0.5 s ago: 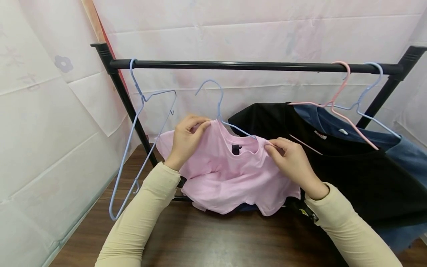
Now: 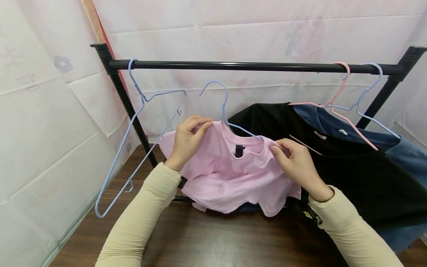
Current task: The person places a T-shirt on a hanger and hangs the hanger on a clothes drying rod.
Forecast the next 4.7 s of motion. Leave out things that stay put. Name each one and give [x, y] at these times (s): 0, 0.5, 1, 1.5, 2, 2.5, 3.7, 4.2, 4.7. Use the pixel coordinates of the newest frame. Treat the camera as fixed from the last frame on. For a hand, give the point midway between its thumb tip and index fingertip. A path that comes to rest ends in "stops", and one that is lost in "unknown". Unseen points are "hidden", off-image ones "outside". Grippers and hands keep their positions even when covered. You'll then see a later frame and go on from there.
pink T-shirt: [236, 173] [235, 172] [235, 169] [235, 171] [235, 167] [236, 171] [253, 166] [266, 164] [281, 160]
blue wire hanger: [224, 119] [230, 117] [236, 113] [236, 114] [237, 107] [237, 113] [253, 101] [270, 92] [289, 87]
left hand: [207, 122] [199, 119] [190, 120] [191, 126] [188, 119] [191, 123] [208, 109] [223, 102] [238, 99]
right hand: [266, 148] [271, 148] [277, 148] [277, 147] [275, 138] [272, 146] [299, 145] [319, 141] [339, 139]

